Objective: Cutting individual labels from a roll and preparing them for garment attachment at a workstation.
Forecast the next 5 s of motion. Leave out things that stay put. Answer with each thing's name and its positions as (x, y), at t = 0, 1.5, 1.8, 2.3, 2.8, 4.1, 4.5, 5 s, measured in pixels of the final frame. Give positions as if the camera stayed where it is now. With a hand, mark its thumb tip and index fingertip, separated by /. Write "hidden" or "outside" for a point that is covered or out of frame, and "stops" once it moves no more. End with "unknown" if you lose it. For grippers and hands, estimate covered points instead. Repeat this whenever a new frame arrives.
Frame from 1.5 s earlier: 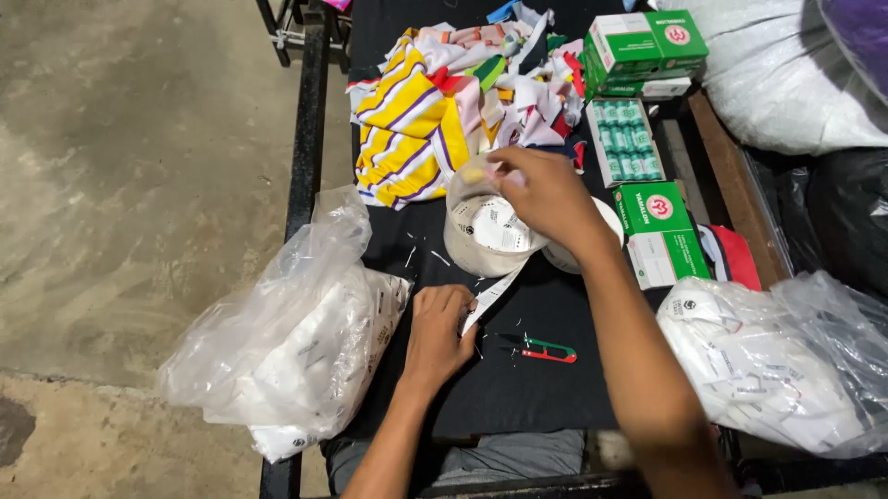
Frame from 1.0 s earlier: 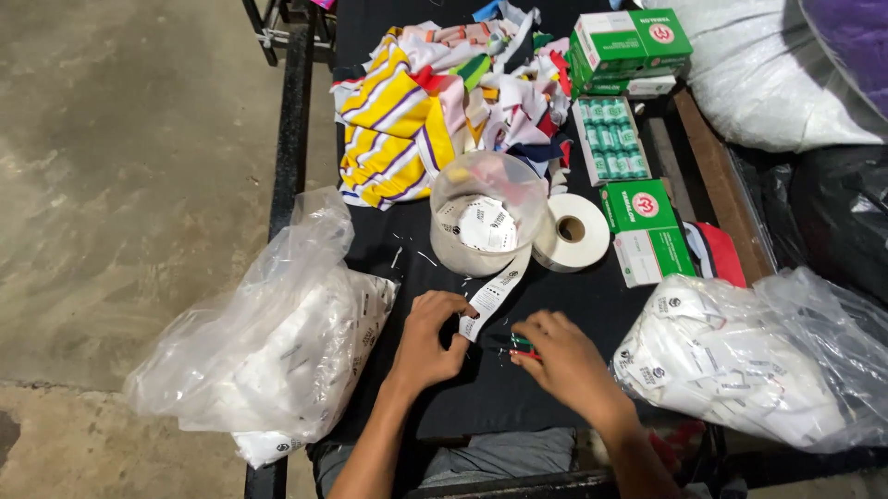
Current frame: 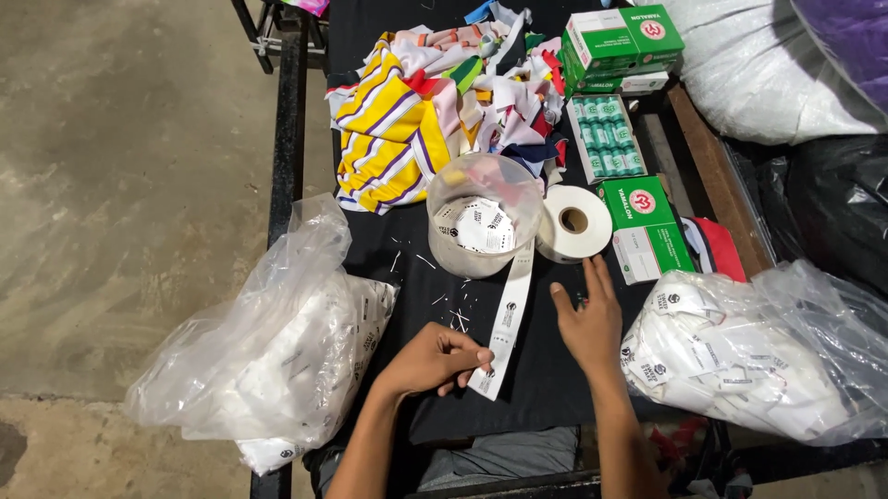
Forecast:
red and green thread snips: hidden (533, 314) (533, 315) (578, 286) (576, 297) (519, 331) (516, 334) (511, 336)
left hand: (486, 356)/(490, 364) (494, 340)/(496, 323) (495, 339)/(498, 320) (488, 361)/(495, 343) (490, 358)/(498, 347) (482, 347)/(488, 320) stops
right hand: (555, 284)/(584, 259) (502, 317)/(501, 321) (504, 318)/(507, 326) (558, 275)/(563, 268) (552, 283)/(554, 288) (509, 336)/(499, 337) (512, 340)/(497, 335) (502, 336)/(489, 341)

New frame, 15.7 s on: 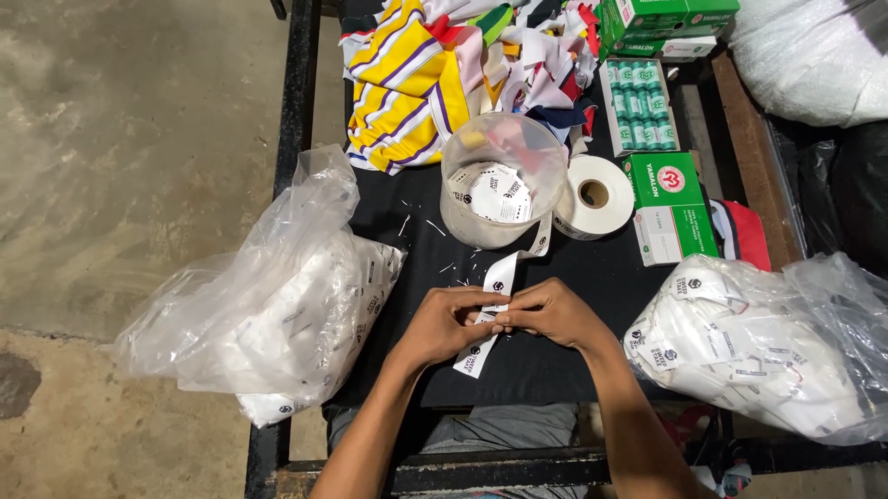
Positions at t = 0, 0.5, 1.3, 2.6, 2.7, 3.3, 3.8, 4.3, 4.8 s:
red and green thread snips: hidden (510, 316) (542, 292) (545, 316) stops
single white printed label: hidden (476, 343) (466, 320) (513, 287) (527, 274) (488, 194) (500, 196) stops
left hand: (497, 330)/(509, 301) (494, 330)/(502, 293) (478, 316)/(471, 260) (470, 279)/(467, 261) (488, 295)/(474, 257) (467, 291)/(481, 286) (461, 290)/(481, 281) (460, 280)/(463, 293) (487, 305)/(454, 339)
right hand: (499, 319)/(494, 322) (509, 323)/(499, 314) (516, 292)/(516, 270) (513, 287)/(532, 286) (530, 277)/(538, 273) (488, 187)/(477, 176) (509, 162)/(500, 150) (580, 246)/(584, 230) (592, 241)/(614, 216)

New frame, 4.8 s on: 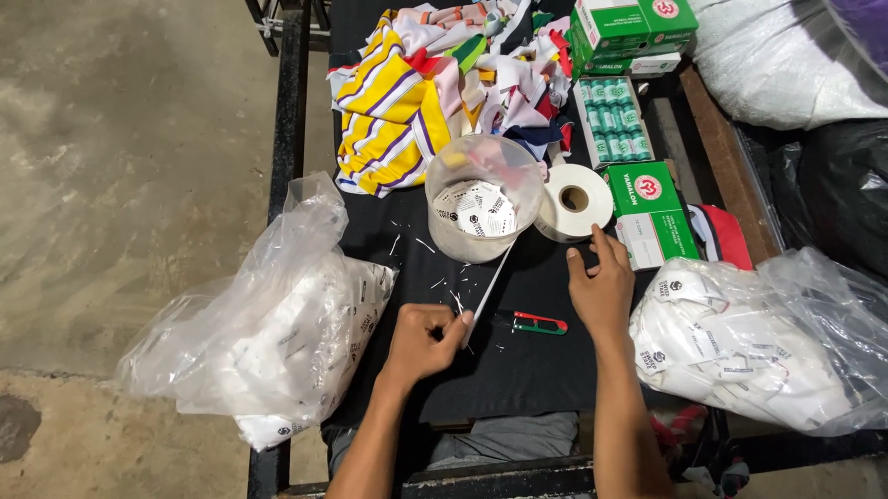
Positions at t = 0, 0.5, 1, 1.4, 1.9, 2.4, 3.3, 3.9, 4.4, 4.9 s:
red and green thread snips: (531, 323) (531, 323) (531, 323) (531, 323) (531, 323) (531, 323) (543, 301) (543, 300) (552, 298) (535, 314)
left hand: (475, 316)/(445, 351) (453, 309)/(431, 349) (438, 289)/(438, 293) (433, 298)/(432, 289) (478, 300)/(469, 271) (483, 308)/(482, 286) (484, 316)/(485, 295) (481, 322)/(490, 297) (486, 323)/(491, 310) (493, 321)/(496, 308)
right hand: (574, 249)/(594, 225) (568, 252)/(579, 234) (489, 297)/(466, 282) (499, 282)/(485, 278) (486, 298)/(485, 281) (522, 306)/(520, 301) (530, 293)/(522, 300) (517, 304)/(515, 297) (523, 307)/(517, 287) (525, 323)/(510, 316)

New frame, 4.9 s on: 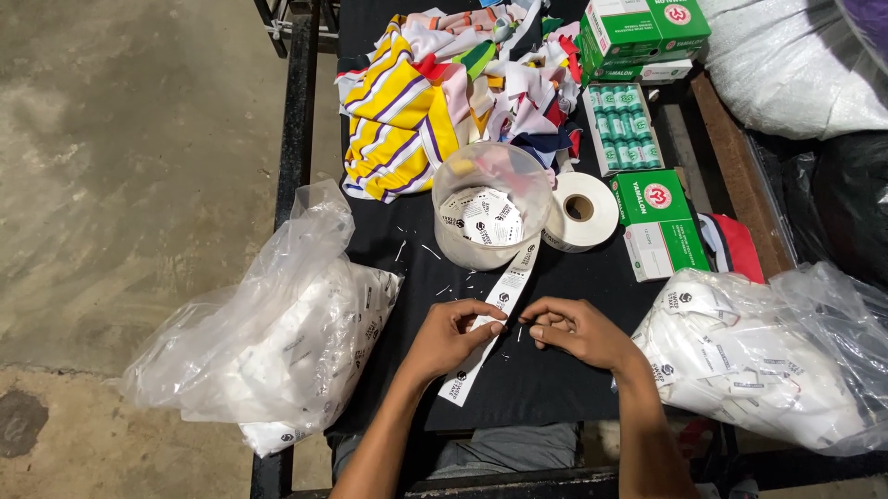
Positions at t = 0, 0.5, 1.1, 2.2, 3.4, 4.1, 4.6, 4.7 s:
red and green thread snips: (544, 323) (533, 328) (531, 327) (525, 328) (518, 325) stops
right hand: (532, 331)/(517, 323) (524, 337)/(516, 336) (520, 328)/(515, 331) (519, 332)/(510, 331) (514, 327)/(505, 327) stops

